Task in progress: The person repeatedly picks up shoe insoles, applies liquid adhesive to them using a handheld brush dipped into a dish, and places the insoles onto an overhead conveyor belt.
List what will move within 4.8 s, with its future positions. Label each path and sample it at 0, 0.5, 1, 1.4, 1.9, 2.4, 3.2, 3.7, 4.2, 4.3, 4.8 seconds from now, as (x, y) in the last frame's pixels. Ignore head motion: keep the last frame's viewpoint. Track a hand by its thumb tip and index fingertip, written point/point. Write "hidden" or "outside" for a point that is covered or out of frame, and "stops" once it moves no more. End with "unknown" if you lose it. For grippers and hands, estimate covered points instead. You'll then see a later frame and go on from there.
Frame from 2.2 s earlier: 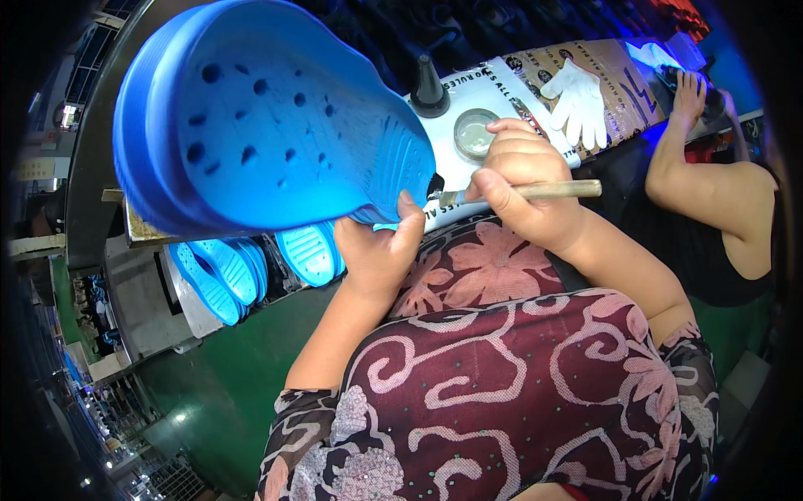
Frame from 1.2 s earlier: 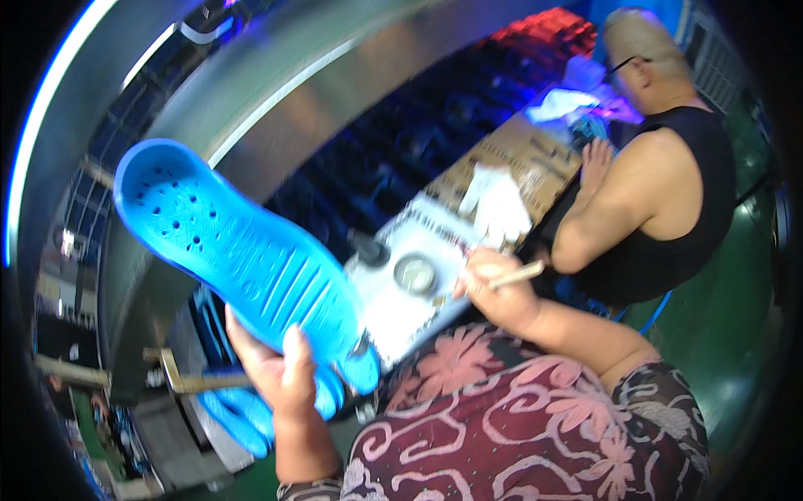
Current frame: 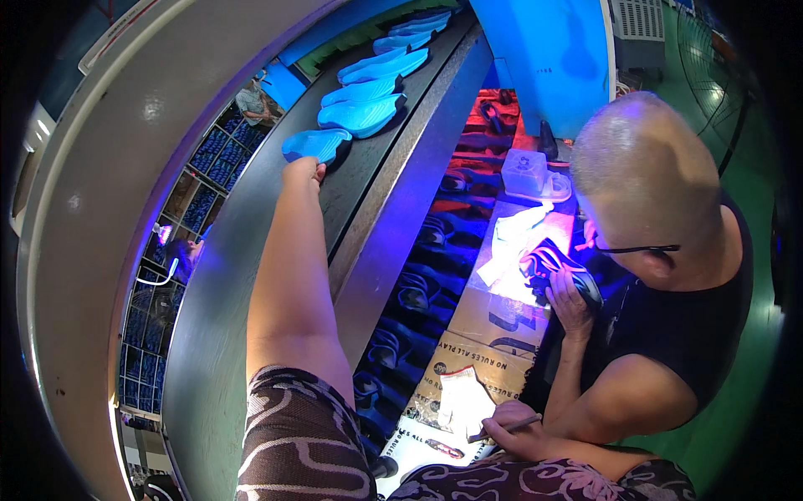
wooden-handled glue brush: (507, 427) (500, 446) (465, 479) (448, 481) (450, 483) outside outside outside outside outside outside
left hand: (315, 160)/(308, 160) (280, 180)/(280, 180) outside outside outside outside outside outside outside outside outside
right hand: (485, 425)/(487, 433) (480, 443)/(484, 449) (446, 480)/(448, 485) (432, 479)/(437, 484) (434, 478)/(442, 484) outside outside outside outside outside outside

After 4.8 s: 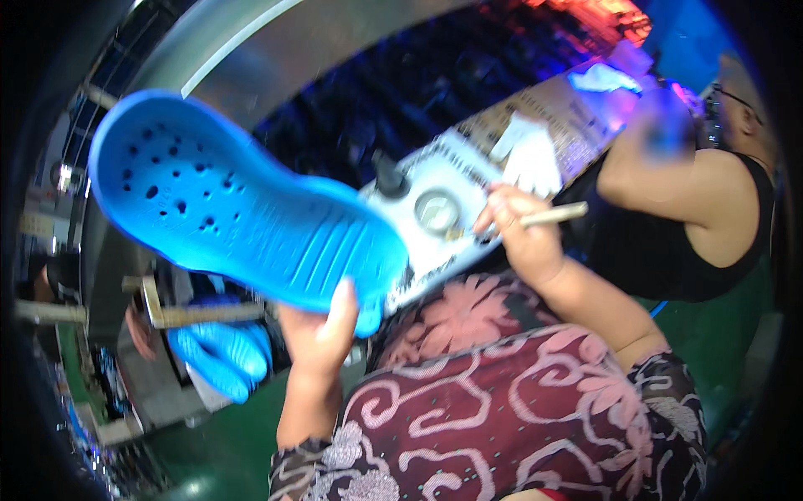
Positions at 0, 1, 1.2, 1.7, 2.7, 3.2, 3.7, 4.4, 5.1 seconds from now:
wooden-handled glue brush: (532, 220) (532, 238) (499, 242) (511, 219) (477, 206) (458, 272) (454, 274) (450, 284) (444, 285)
blue shoe sole: (251, 215) outside outside hidden hidden hidden hidden hidden hidden
blue shoe sole: (339, 301) (339, 301) (339, 301) (339, 301) (335, 297) (278, 248) (281, 242) (283, 240) (285, 249)
left hand: (342, 315)/(327, 267) (377, 277)/(374, 262) (314, 345)/(291, 329) (320, 315)/(309, 309) (340, 317)/(346, 308) (357, 294)/(314, 273) (365, 294)/(323, 272) (369, 294)/(323, 271) (375, 295)/(354, 289)
right hand: (480, 217)/(477, 240) (520, 221)/(510, 242) (479, 233)/(474, 253) (490, 204)/(484, 223) (461, 188)/(455, 209) (420, 263)/(428, 276) (412, 273)/(435, 277) (408, 285)/(425, 282) (403, 284)/(421, 285)

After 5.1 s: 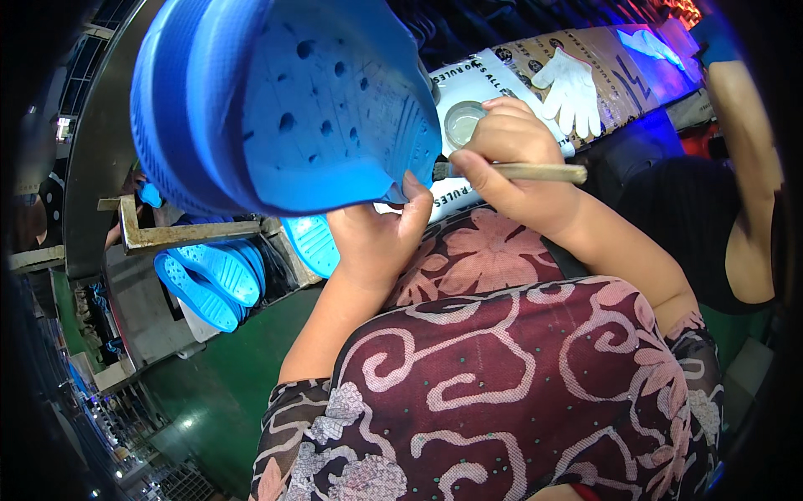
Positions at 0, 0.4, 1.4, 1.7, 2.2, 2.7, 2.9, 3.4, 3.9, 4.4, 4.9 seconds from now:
wooden-handled glue brush: (508, 172) (568, 143) (595, 153) (555, 144) (560, 143) (535, 143) (522, 167) (517, 179) (516, 181) (527, 179) (580, 154)
blue shoe sole: (301, 106) (245, 75) hidden hidden hidden hidden hidden hidden hidden hidden hidden
blue shoe sole: (310, 244) (310, 244) (310, 244) (303, 219) (294, 193) (304, 110) (310, 93) (304, 94) (295, 96) (315, 122) outside
left hand: (412, 174)/(389, 159) (380, 150)/(327, 115) (408, 119)/(391, 89) (313, 247)/(275, 229) (303, 225)/(307, 219) (379, 193)/(344, 162) (397, 190)/(354, 152) (401, 191)/(359, 156) (408, 187)/(376, 160) (411, 188)/(404, 170) (415, 166)/(395, 93)
right hand: (458, 159)/(477, 168) (524, 115)/(535, 141) (579, 129)/(573, 149) (535, 124)/(532, 147) (535, 122)/(531, 147) (485, 124)/(490, 149) (468, 154)/(482, 169) (464, 170)/(481, 173) (463, 169)/(483, 174) (472, 164)/(491, 169) (545, 126)/(552, 149)

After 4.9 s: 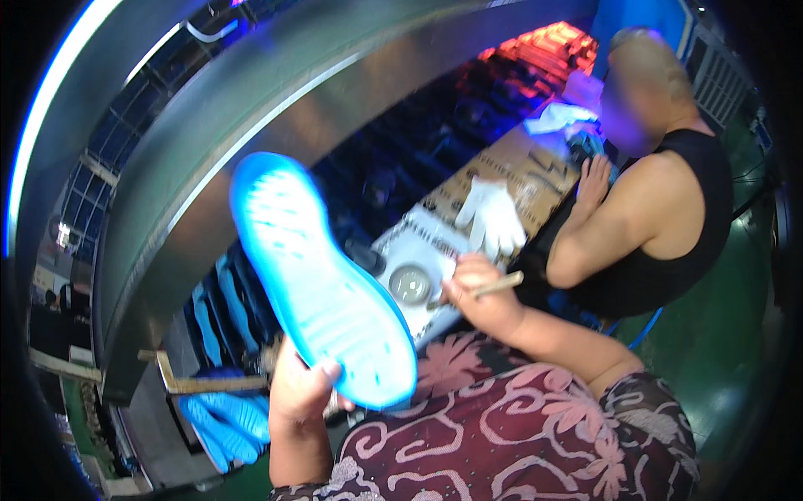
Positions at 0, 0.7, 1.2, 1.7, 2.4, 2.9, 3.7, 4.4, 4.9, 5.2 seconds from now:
wooden-handled glue brush: (478, 292) (514, 267) (395, 296) (268, 375) (287, 390) (342, 373) (467, 258) (424, 273) (449, 257) (447, 260)
blue shoe sole: (324, 286) outside hidden hidden hidden hidden hidden hidden hidden hidden
stack of blue shoe soles: (216, 430) (216, 430) (216, 430) (216, 430) (248, 449) (315, 440) (267, 371) stops
stack of blue shoe soles: (246, 416) (246, 416) (246, 416) (246, 416) (264, 413) (323, 399) (320, 349) stops
blue shoe sole: hidden hidden hidden (225, 413) (260, 413) (321, 397) (316, 353) (308, 364) stops
left hand: (338, 356)/(330, 304) (445, 163)/(443, 143) (261, 420)/(244, 412) (223, 447)/(225, 448) (268, 449)/(268, 438) (344, 440)/(329, 434) (318, 396)/(302, 386) (311, 402)/(316, 390) (315, 396)/(319, 375) (327, 400)/(323, 372)
right hand: (443, 285)/(456, 297) (489, 257)/(488, 274) (369, 300)/(360, 306) (271, 387)/(270, 378) (285, 406)/(282, 383) (339, 393)/(337, 367) (465, 232)/(443, 256) (410, 273)/(420, 275) (436, 243)/(434, 261) (437, 244)/(434, 263)

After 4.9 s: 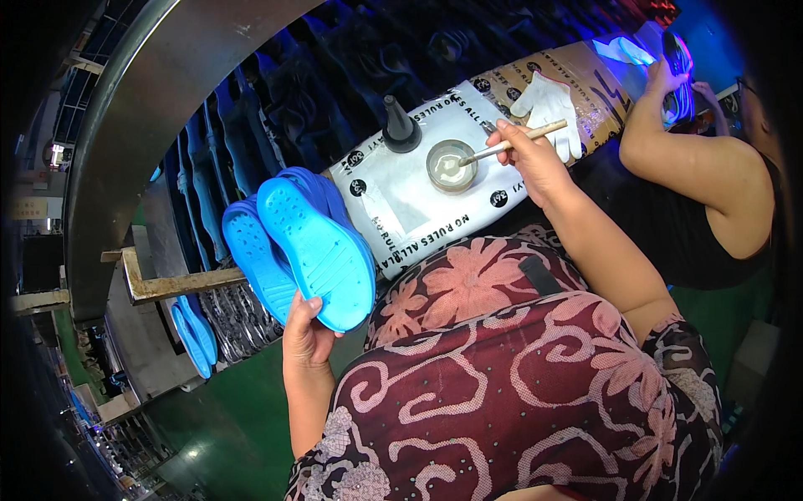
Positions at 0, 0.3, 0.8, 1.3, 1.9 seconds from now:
wooden-handled glue brush: (509, 144) (506, 147) (501, 147) (500, 147) (474, 212)
blue shoe sole: (316, 253) (318, 253) (301, 251) (279, 215) (259, 154)
left hand: (317, 297)/(323, 268) (333, 304)/(328, 264) (339, 300)/(315, 260) (338, 261)/(299, 229) (368, 225)/(316, 191)
right hand: (498, 124)/(489, 145) (499, 125)/(488, 146) (483, 134)/(475, 151) (483, 133)/(474, 146) (428, 210)/(436, 211)

